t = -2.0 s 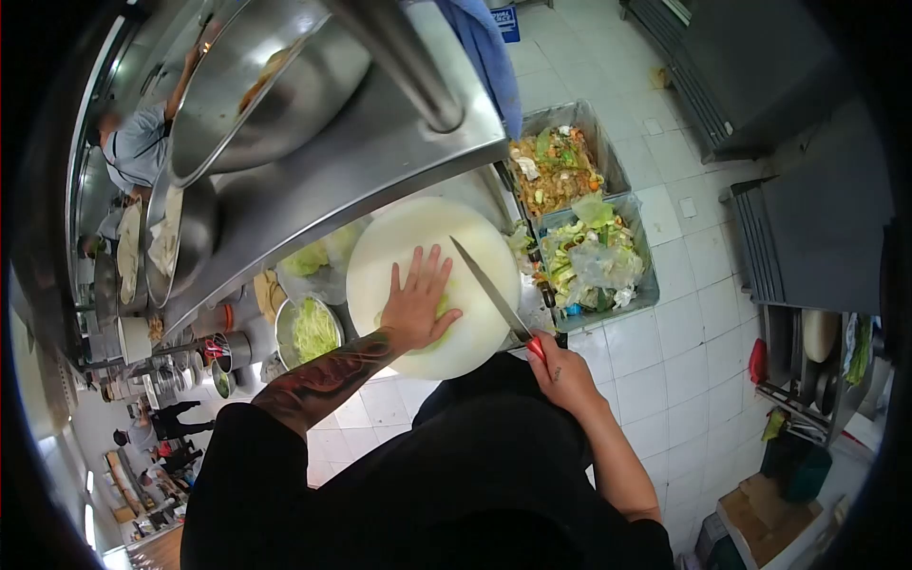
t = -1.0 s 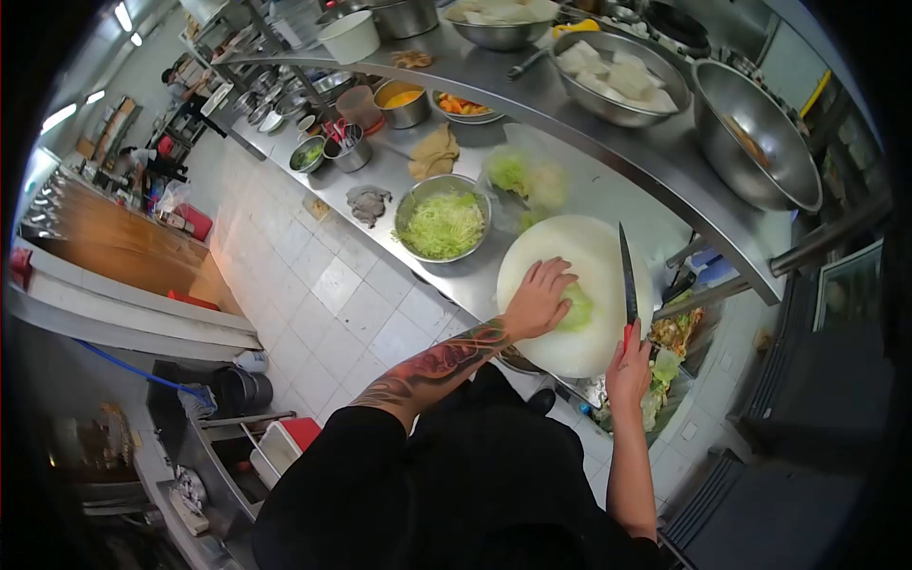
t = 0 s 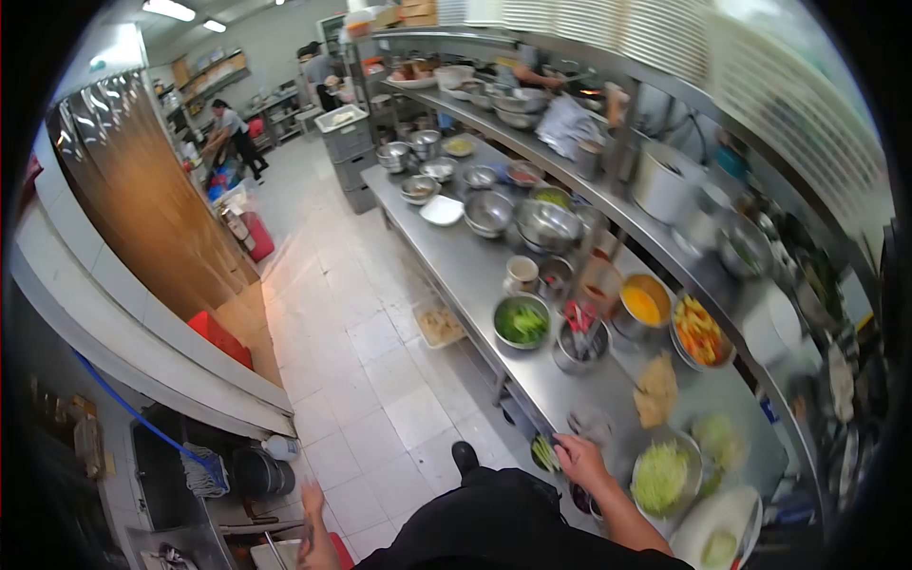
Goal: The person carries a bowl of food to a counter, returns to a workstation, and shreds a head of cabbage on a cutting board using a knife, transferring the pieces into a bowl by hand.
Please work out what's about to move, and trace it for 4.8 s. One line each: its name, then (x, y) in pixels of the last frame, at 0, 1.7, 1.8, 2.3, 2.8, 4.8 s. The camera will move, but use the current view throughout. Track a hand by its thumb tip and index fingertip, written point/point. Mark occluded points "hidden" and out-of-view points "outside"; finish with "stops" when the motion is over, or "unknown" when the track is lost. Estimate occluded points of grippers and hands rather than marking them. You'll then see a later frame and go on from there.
white dish of yellowish food: (457, 145) (470, 156) (462, 145) (377, 138) (322, 112) (205, 154)
left hand: (314, 476)/(303, 471) (289, 277)/(289, 282) (287, 262)/(288, 266) (278, 202)/(280, 205) (266, 194)/(267, 199) (279, 165)/(283, 167)
right hand: (558, 443)/(557, 433) (485, 172)/(489, 172) (481, 161)/(489, 161) (407, 165)/(412, 170) (339, 118)/(342, 117) (242, 170)/(242, 171)

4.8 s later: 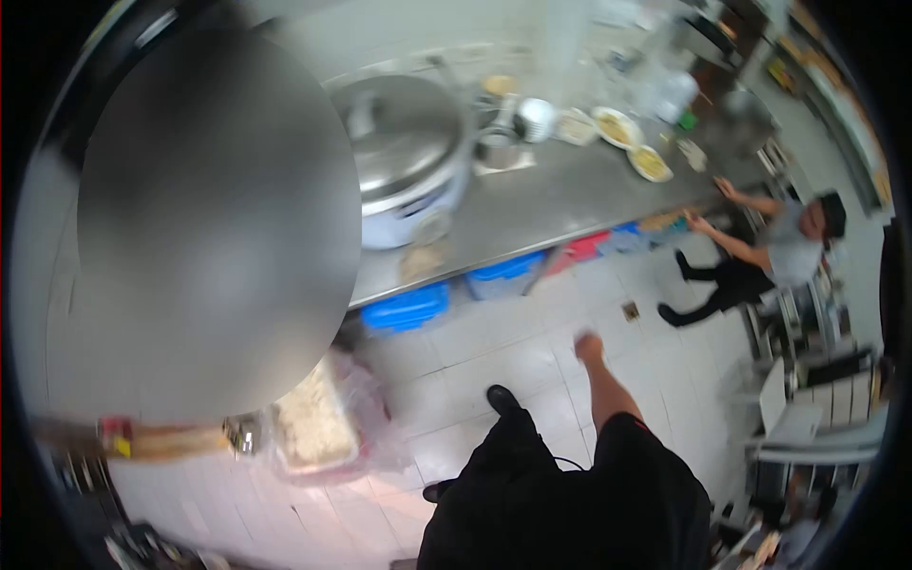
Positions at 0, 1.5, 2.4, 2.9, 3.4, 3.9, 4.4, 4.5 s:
left hand: (408, 549)/(412, 549) outside unknown
right hand: (580, 339)/(582, 337) (197, 485)/(200, 487) (107, 506)/(108, 505) (126, 468)/(127, 468) (108, 478)/(109, 475) (98, 523)/(100, 524) unknown

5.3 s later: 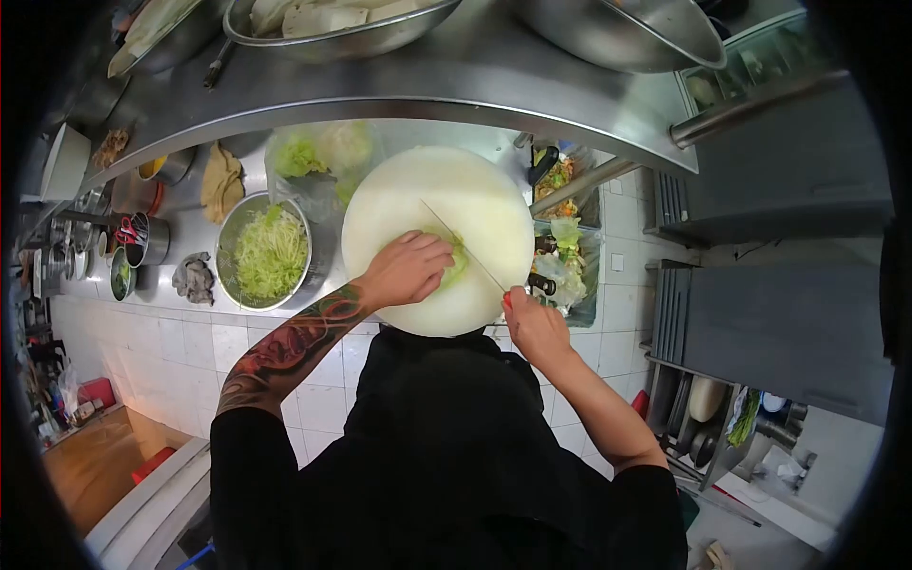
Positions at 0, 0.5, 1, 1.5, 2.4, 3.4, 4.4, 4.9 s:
red-handled knife: (475, 261) (468, 263) (475, 276) (467, 270) (459, 265) (453, 268) (459, 272) (454, 266)
right hand: (506, 302)/(518, 301) (496, 299)/(509, 299) (504, 319)/(517, 319) (496, 313)/(509, 316) (483, 305)/(497, 305) (479, 313)/(494, 314) (489, 320)/(503, 319) (474, 305)/(490, 305)

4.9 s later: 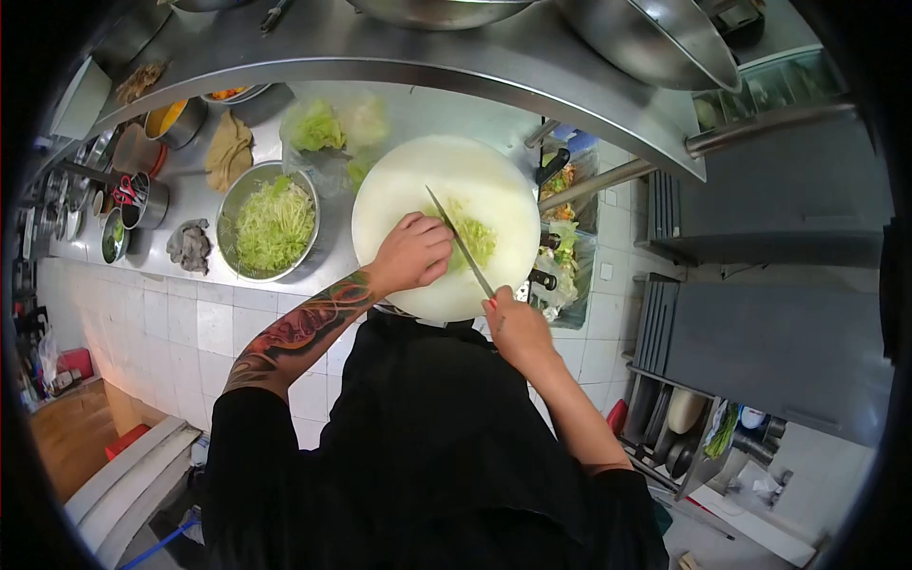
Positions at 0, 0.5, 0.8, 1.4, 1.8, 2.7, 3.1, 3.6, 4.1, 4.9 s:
red-handled knife: (465, 251) (464, 251) (467, 246) (457, 244) (452, 246) (458, 249) (450, 245) (449, 242) (444, 249) (452, 245)
right hand: (480, 291)/(495, 293) (481, 293)/(497, 296) (486, 292)/(502, 293) (476, 285)/(491, 288) (467, 286)/(483, 289) (479, 296)/(494, 297) (462, 286)/(478, 289) (464, 286)/(480, 290) (462, 293)/(479, 294) (466, 284)/(484, 287)

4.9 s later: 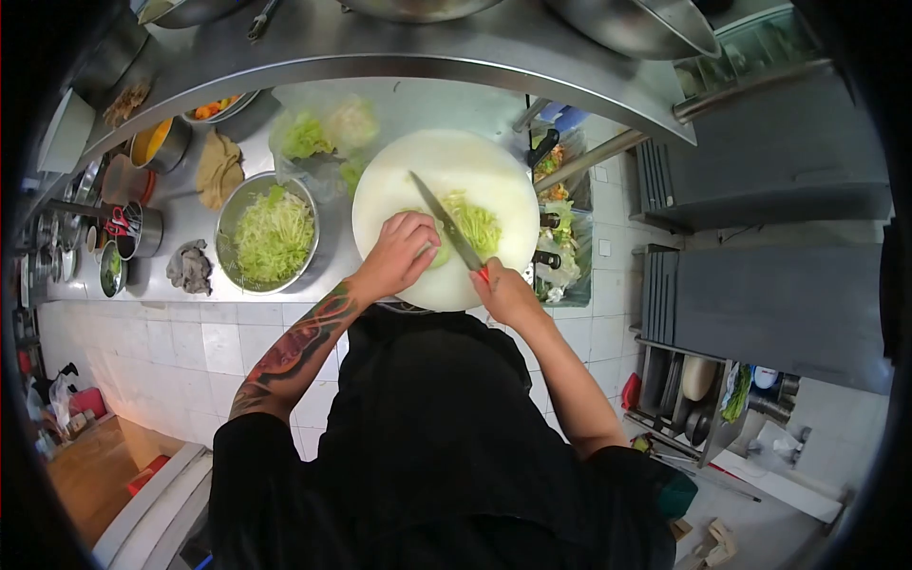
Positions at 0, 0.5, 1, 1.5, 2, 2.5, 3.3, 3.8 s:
red-handled knife: (455, 235) (444, 242) (437, 232) (437, 243) (443, 249) (450, 235) (438, 245) (448, 256)
right hand: (473, 272)/(490, 273) (468, 281)/(486, 280) (456, 269)/(472, 269) (457, 281)/(474, 279) (467, 295)/(483, 293) (472, 274)/(490, 271) (465, 286)/(484, 286) (480, 301)/(498, 296)

